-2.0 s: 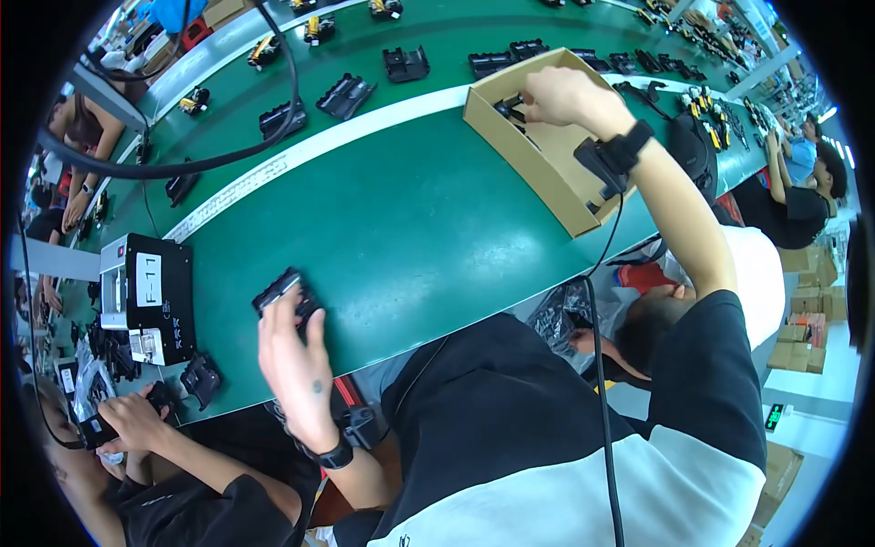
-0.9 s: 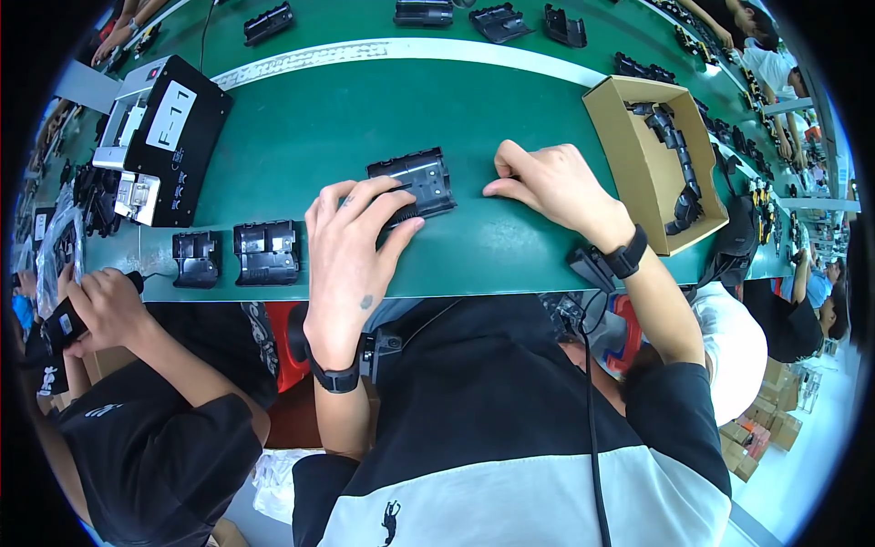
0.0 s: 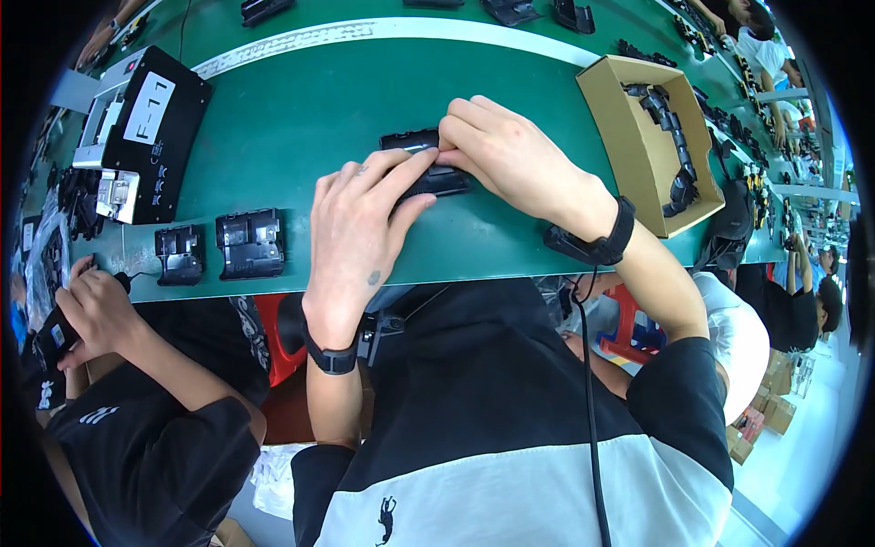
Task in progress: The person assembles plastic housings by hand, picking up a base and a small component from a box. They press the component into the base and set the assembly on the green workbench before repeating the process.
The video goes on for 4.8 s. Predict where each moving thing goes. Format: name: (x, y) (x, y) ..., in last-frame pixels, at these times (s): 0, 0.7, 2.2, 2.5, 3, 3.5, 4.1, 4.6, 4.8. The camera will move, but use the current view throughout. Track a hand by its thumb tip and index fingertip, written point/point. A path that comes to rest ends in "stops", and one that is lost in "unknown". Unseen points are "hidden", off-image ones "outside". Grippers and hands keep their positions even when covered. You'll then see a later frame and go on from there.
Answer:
black plastic housing base: (424, 163) (436, 165) outside outside outside outside stops
black plastic housing base: (267, 8) (267, 8) (267, 8) (267, 8) (267, 8) outside (460, 140) (465, 173) (462, 176)
small black plastic clip: hidden hidden hidden hidden hidden hidden (617, 143) (516, 181) (471, 175)
left hand: (426, 198)/(427, 155) (425, 198)/(425, 156) outside outside outside (331, 7)/outside (396, 187)/(377, 155) (433, 215)/(428, 173) (442, 218)/(436, 172)
right hand: (440, 157)/(456, 147) (580, 105)/(576, 86) (644, 221)/(645, 210) (642, 236)/(649, 223) (646, 236)/(651, 224) (626, 207)/(637, 176) (618, 160)/(624, 146) (539, 177)/(543, 170) (479, 191)/(483, 181)

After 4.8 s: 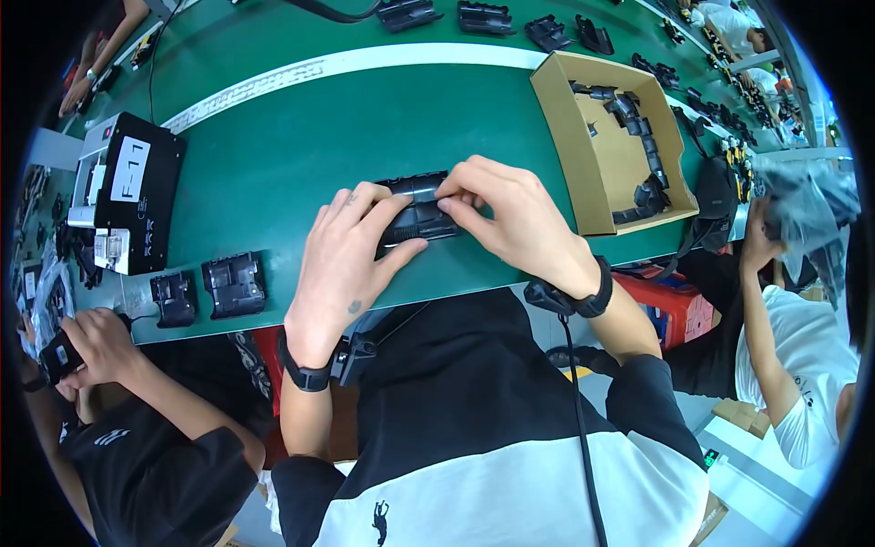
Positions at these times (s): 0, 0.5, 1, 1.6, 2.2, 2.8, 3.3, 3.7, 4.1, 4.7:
black plastic housing base: (417, 208) (418, 209) (419, 209) (414, 204) (358, 45) (399, 24) stops
black plastic housing base: (234, 284) (234, 284) (234, 284) (234, 284) (241, 275) (249, 266) (362, 234) (374, 232) (370, 231) (378, 230)
small black plastic clip: hidden hidden hidden hidden hidden hidden (462, 223) (439, 219) (416, 215) (381, 221)
left hand: (415, 244)/(404, 201) (417, 239)/(419, 190) (417, 243)/(422, 205) (415, 238)/(422, 204) (351, 82)/(360, 43) (292, 292)/(271, 256) (350, 251)/(358, 218) (358, 242)/(361, 222) (361, 237)/(363, 223) (369, 230)/(367, 224)
right hand: (448, 214)/(449, 204) (450, 198)/(444, 186) (443, 204)/(437, 194) (479, 202)/(480, 190) (598, 173)/(601, 151) (608, 140)/(610, 124) (471, 215)/(465, 205) (433, 197)/(417, 172) (430, 213)/(430, 197) (385, 226)/(386, 214)

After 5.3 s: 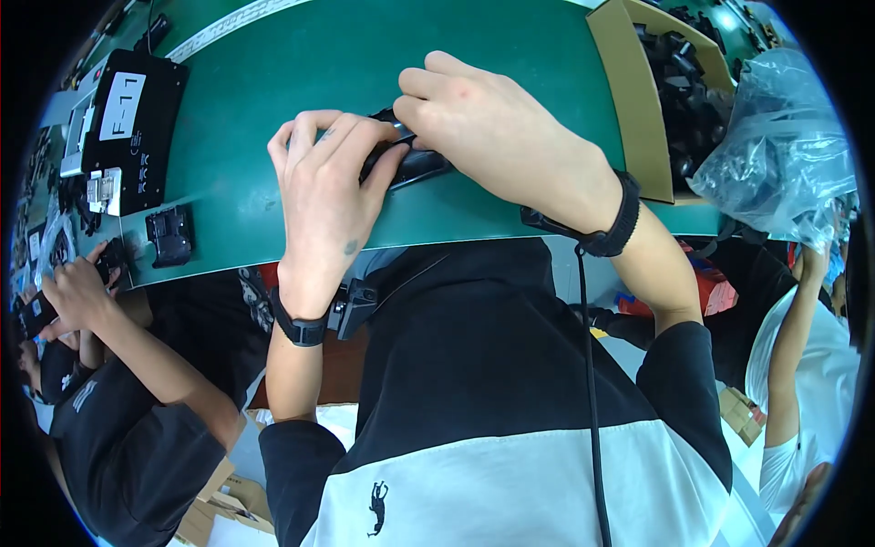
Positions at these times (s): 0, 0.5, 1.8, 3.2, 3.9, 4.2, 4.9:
black plastic housing base: (407, 148) (394, 146) outside stops
black plastic housing base: (170, 235) (170, 235) (309, 136) (435, 124) (441, 106) (438, 6) outside
small black plastic clip: hidden hidden (641, 116) (448, 111) hidden hidden hidden
small black plastic clip: hidden hidden hidden hidden (691, 141) (697, 124) (591, 166)
left hand: (393, 147)/(387, 140) (383, 125)/(377, 123) (309, 187)/(305, 168) (427, 165)/(443, 120) (416, 148)/(452, 125) (396, 54)/(425, 27) outside
right hand: (422, 133)/(415, 119) (453, 127)/(456, 118) (638, 129)/(637, 114) (454, 117)/(458, 105) (688, 137)/(694, 125) (689, 124)/(698, 127) (587, 179)/(591, 159)

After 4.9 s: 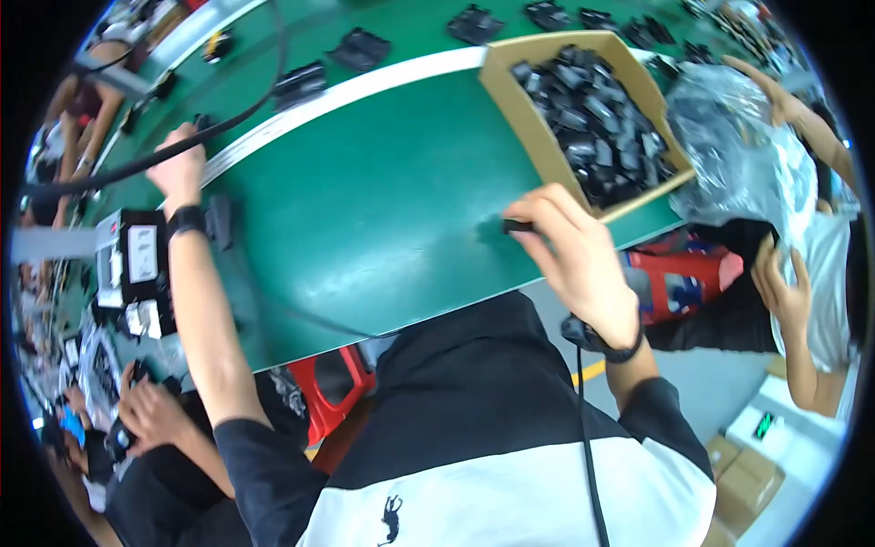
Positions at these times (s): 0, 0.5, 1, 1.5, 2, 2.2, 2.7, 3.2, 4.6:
black plastic housing base: (211, 328) (211, 328) (211, 328) (211, 328) (211, 328) (211, 328) (211, 328) (211, 328) (327, 253)
black plastic housing base: (197, 130) (359, 241) (353, 250) (371, 218) hidden hidden hidden (305, 123) (273, 111)
small black plastic clip: (517, 226) (471, 207) hidden hidden hidden hidden hidden hidden hidden
small black plastic clip: hidden hidden hidden hidden hidden hidden hidden (614, 152) (465, 218)
left hand: (194, 136)/(195, 135) (374, 268)/(367, 249) (395, 273)/(383, 230) (386, 271)/(382, 240) (372, 263)/(370, 235) (370, 260)/(366, 238) (341, 262)/(341, 246) (299, 134)/(294, 126) (325, 280)/(316, 240)
right hand: (518, 238)/(513, 220) (482, 211)/(483, 202) (401, 236)/(399, 228) (394, 248)/(383, 235) (372, 237)/(381, 227) (368, 246)/(379, 237) (357, 263)/(363, 258) (615, 161)/(619, 140) (470, 227)/(462, 214)

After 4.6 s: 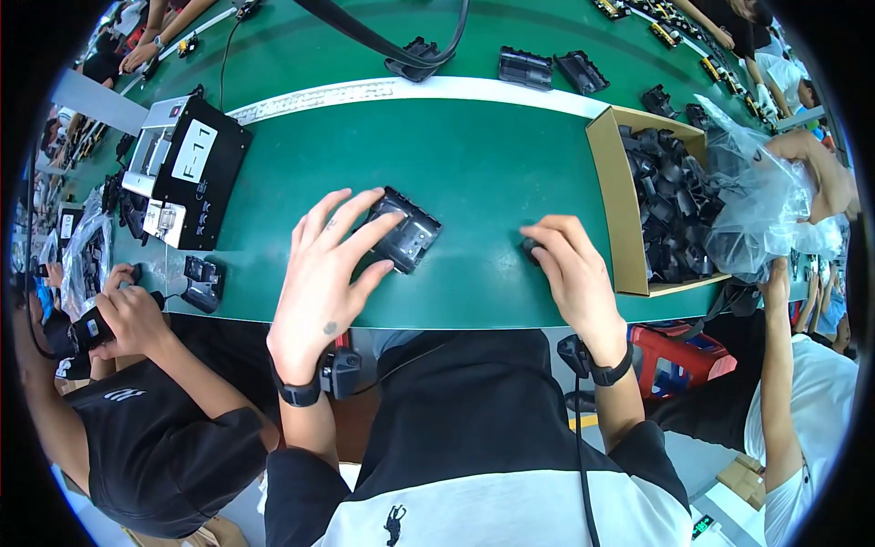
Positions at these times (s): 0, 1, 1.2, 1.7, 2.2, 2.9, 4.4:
black plastic housing base: (402, 230) (449, 238) (447, 236) (450, 238) (425, 166) (459, 63) (459, 63)
black plastic housing base: (204, 282) (204, 282) (204, 282) (204, 282) (204, 282) (199, 273) (443, 239)
small black plastic clip: (530, 245) (468, 228) (468, 229) hidden hidden hidden hidden
small black plastic clip: hidden hidden hidden hidden (673, 235) (663, 243) (459, 235)
left hand: (381, 255)/(389, 213) (456, 267)/(456, 229) (454, 266)/(455, 230) (454, 263)/(454, 230) (419, 193)/(414, 155) (223, 273)/(204, 253) (429, 276)/(438, 236)
right hand: (532, 254)/(530, 240) (476, 231)/(484, 223) (475, 233)/(485, 224) (472, 224)/(476, 218) (669, 233)/(675, 224) (661, 241)/(663, 225) (470, 237)/(475, 226)

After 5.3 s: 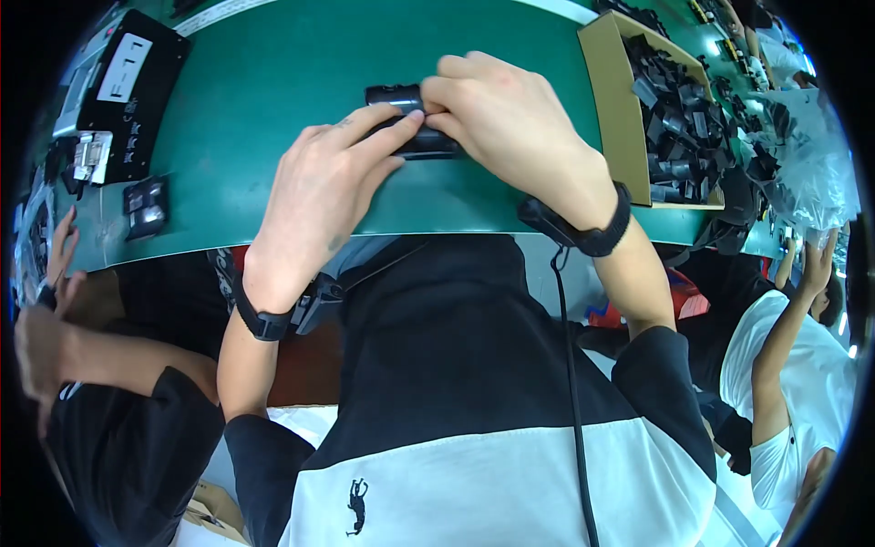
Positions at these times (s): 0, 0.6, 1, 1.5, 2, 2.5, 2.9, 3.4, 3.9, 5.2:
black plastic housing base: (413, 122) (430, 104) outside outside stops
black plastic housing base: (146, 206) (146, 206) (146, 206) (146, 206) (363, 146) (415, 131) (417, 135) (420, 132) (408, 51) outside
black plastic housing base: outside outside outside outside outside outside outside outside outside (428, 72)
small black plastic clip: hidden (661, 139) (672, 140) (571, 130) (524, 125) (493, 136) (430, 136) hidden hidden hidden
small black plastic clip: hidden hidden hidden hidden hidden hidden hidden hidden (665, 140) (508, 149)
left hand: (392, 162)/(410, 120) (420, 110)/(408, 104) outside (174, 233)/(144, 206) (346, 203)/(351, 142) (409, 181)/(405, 130) (418, 182)/(412, 130) (414, 177)/(422, 136) (400, 92)/(399, 51) (347, 137)/(335, 124)
right hand: (439, 113)/(445, 100) (652, 151)/(666, 129) (664, 147)/(680, 154) (565, 153)/(581, 128) (530, 137)/(529, 113) (496, 143)/(499, 125) (439, 144)/(445, 129) (436, 142)/(445, 128) (658, 145)/(665, 130) (520, 157)/(522, 144)

